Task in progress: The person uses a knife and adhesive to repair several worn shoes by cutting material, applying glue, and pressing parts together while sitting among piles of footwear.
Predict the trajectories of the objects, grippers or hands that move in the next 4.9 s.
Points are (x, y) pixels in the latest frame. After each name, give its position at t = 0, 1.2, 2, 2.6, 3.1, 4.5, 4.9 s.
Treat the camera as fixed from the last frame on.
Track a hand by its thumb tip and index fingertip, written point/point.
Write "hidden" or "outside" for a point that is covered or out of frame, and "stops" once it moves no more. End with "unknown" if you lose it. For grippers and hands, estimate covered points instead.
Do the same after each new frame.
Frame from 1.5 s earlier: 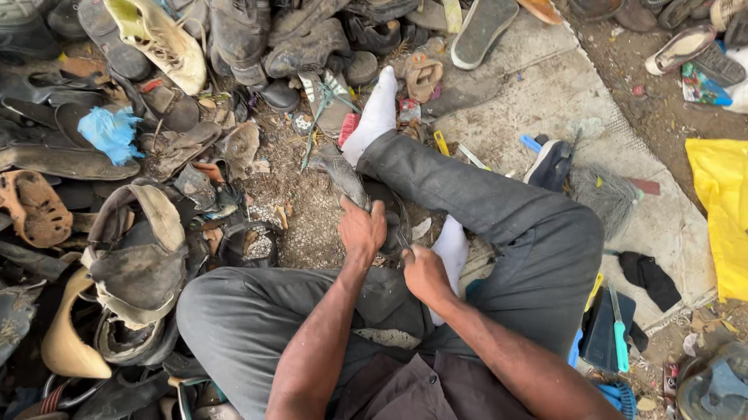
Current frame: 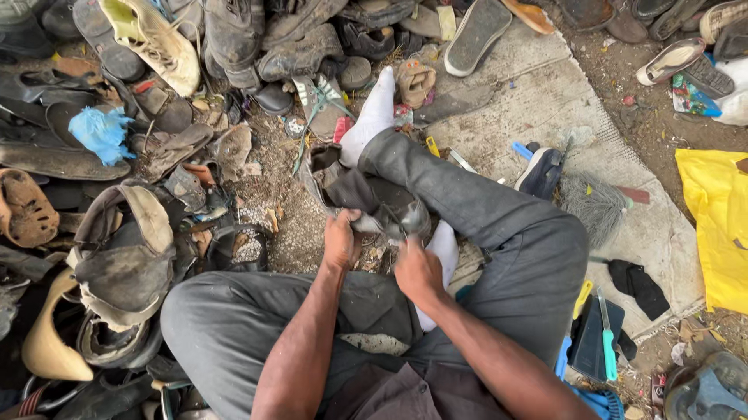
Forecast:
red-handled knife: (402, 234) (386, 240) (384, 255) (400, 232) hidden (371, 216) (371, 218)
dark worn shoe upper: (348, 194) (340, 209) (331, 213) (333, 212) (334, 223) (335, 229) (334, 230)
left hand: (352, 209)/(350, 208) (339, 220)/(338, 221) (318, 224)/(313, 224) (336, 182)/(316, 178) (322, 177)/(314, 186) (303, 186)/(295, 197) (300, 187)/(292, 196)
right hand: (402, 246)/(408, 248) (398, 269)/(392, 236) (395, 279)/(392, 249) (403, 257)/(396, 230) (335, 175)/(322, 160) (387, 229)/(374, 211) (390, 239)/(376, 215)

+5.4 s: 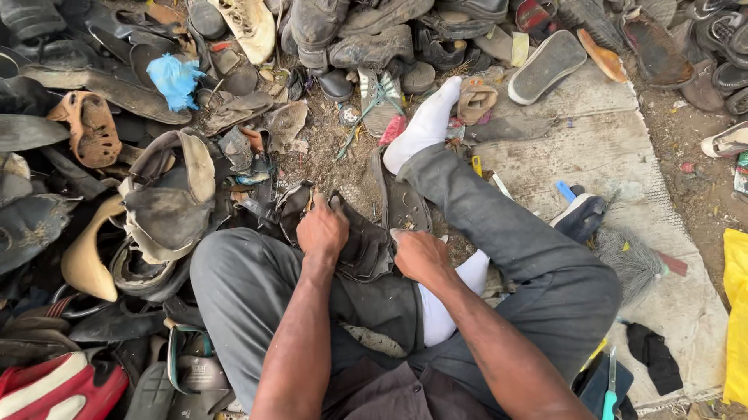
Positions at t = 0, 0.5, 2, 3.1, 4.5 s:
red-handled knife: (392, 236) (410, 250) (431, 233) (422, 221) (399, 214)
dark worn shoe upper: (359, 240) (352, 243) (136, 212) hidden hidden
dark rubber shoe sole: (403, 207) (403, 207) (403, 207) (399, 222) (390, 206)
left hand: (337, 201)/(325, 206) (333, 204)/(321, 209) (134, 169)/(133, 181) (400, 233)/(387, 250) (386, 220)/(379, 236)
right hand: (405, 248)/(396, 236) (421, 272)/(413, 259) (435, 247)/(439, 227) (431, 238)/(428, 235) (407, 222)/(410, 225)

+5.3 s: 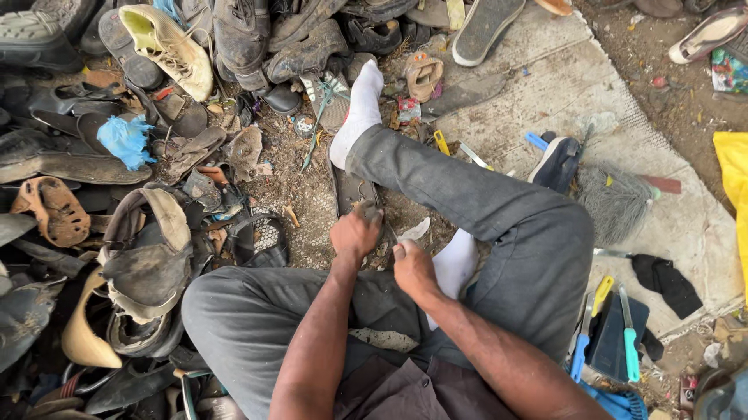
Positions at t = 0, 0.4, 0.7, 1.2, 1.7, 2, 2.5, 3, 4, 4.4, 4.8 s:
red-handled knife: (394, 239) (421, 226) (395, 213) (393, 222) (403, 240) (416, 219) (407, 208) (415, 219) (377, 230) (356, 245) (350, 254)
dark rubber shoe sole: (356, 196) (359, 196) (365, 188) (367, 185) (375, 183) (375, 181) (381, 177) (391, 175) (349, 194) (343, 192) (339, 189)
left hand: (375, 209)/(368, 211) (390, 222)/(388, 217) (383, 209)/(384, 206) (386, 201)/(388, 199) (398, 195)/(397, 192) (395, 196)/(398, 198) (395, 191)/(397, 193) (399, 184)/(399, 182) (319, 244)/(318, 247) (309, 245)/(310, 246) (296, 250)/(295, 251)
right hand: (396, 246)/(400, 249) (426, 237)/(429, 241) (403, 226)/(404, 228) (396, 237)/(397, 236) (405, 250)/(408, 252) (417, 236)/(416, 236) (405, 231)/(407, 234) (410, 241)/(412, 243) (390, 248)/(386, 233) (356, 251)/(358, 249) (353, 261)/(356, 261)

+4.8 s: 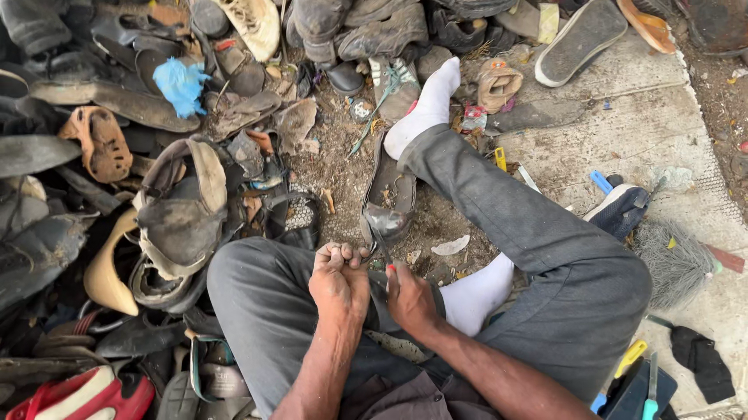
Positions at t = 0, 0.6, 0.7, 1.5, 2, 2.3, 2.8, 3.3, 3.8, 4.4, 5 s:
red-handled knife: (388, 262) (377, 237) (374, 234) (376, 264) (417, 293) (461, 270) (460, 267) (446, 258) (445, 248) (428, 242) (430, 267)
dark rubber shoe sole: (389, 192) (392, 187) (391, 186) (395, 195) (395, 195) (400, 195) (405, 207) (401, 198) (382, 170) (390, 195) (390, 195)
metal toe cap: (385, 222) (385, 222) (385, 222) (385, 222) (385, 222) hidden hidden hidden (350, 183) (349, 203) (358, 281)
left hand: (336, 247)/(336, 249) (327, 241)/(326, 241) (324, 240)/(324, 241) (290, 246)/(288, 246) (375, 232)/(372, 223) (412, 243)/(402, 225) (437, 242)/(417, 235) (417, 215)/(409, 230) (348, 162)/(352, 184) (321, 182)/(334, 188) (334, 252)/(344, 261)
right hand: (390, 271)/(392, 270) (375, 247)/(380, 247) (373, 245)/(377, 248) (373, 270)/(381, 274) (417, 292)/(420, 286) (460, 289)/(456, 295) (460, 284)/(453, 288) (448, 274)/(440, 274) (448, 264)/(439, 264) (434, 255)/(427, 261) (429, 274)/(423, 266)

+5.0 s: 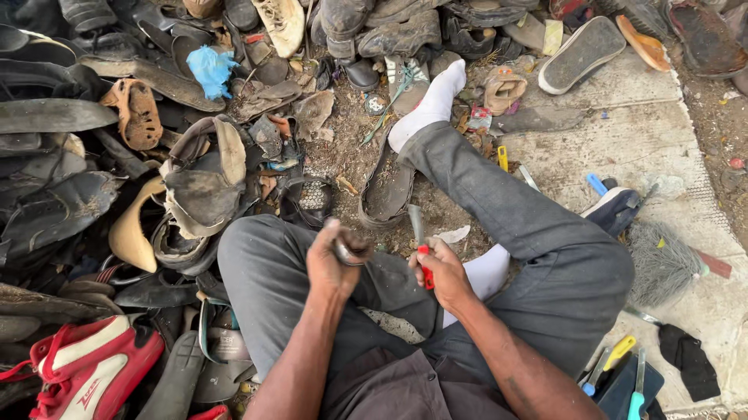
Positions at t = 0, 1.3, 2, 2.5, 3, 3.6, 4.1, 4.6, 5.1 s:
red-handled knife: (422, 245) (448, 239) (450, 222) (448, 221) (443, 219) (445, 217) (438, 217) stops
dark rubber shoe sole: (387, 187) (387, 187) (387, 187) (387, 187) (387, 187) (387, 187) (389, 167) (384, 166) (396, 166)
metal toe cap: (352, 249) (407, 248) (412, 260) (379, 240) (411, 267) hidden hidden hidden hidden
dark insole: (388, 191) (388, 191) (388, 191) (388, 191) (388, 191) (388, 191) (393, 166) (389, 165) (402, 166)
left hand: (330, 222)/(339, 231) (406, 242)/(404, 236) (411, 257)/(407, 259) (395, 239)/(386, 245) (422, 285)/(410, 286) outside (401, 210)/(391, 197) (388, 211)/(385, 210) (410, 201)/(395, 176)
right hand: (420, 251)/(415, 244) (434, 240)/(429, 240) (439, 217)/(432, 215) (436, 223)/(431, 221) (430, 223)/(426, 221) (431, 225)/(429, 226) (424, 226)/(422, 225) (422, 223)/(419, 220) (431, 223)/(427, 226)

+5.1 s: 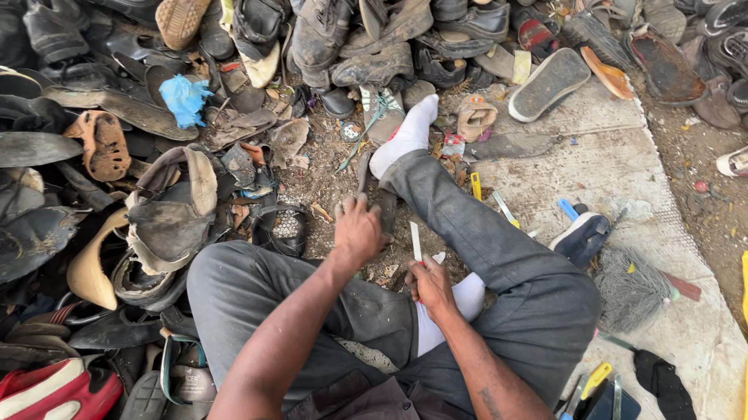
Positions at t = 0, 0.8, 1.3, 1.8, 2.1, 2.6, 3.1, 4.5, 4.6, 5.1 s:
red-handled knife: (417, 251) (398, 250) (398, 239) (390, 243) (397, 245) (422, 263) (700, 39) (391, 255) (399, 259) (424, 257)
dark rubber shoe sole: (375, 204) (370, 212) (371, 220) (371, 220) (371, 220) (379, 256) hidden hidden hidden hidden
dark insole: (379, 207) (370, 217) (364, 221) (130, 179) (87, 190) stops
left hand: (389, 239)/(374, 213) (392, 263)/(361, 214) (348, 219)/(344, 222) (216, 241)/(189, 235) (323, 229)/(321, 226) (344, 230)/(344, 237) (379, 239)/(356, 207) (353, 210)/(351, 209) (354, 216)/(344, 209) (368, 247)/(361, 240)
right hand: (411, 261)/(407, 263) (404, 258)/(399, 266) (393, 252)/(394, 252) (379, 254)/(380, 260) (388, 264)/(391, 273) (405, 266)/(407, 267) (626, 71)/(621, 79) (387, 252)/(379, 265) (387, 258)/(385, 264) (413, 266)/(409, 260)

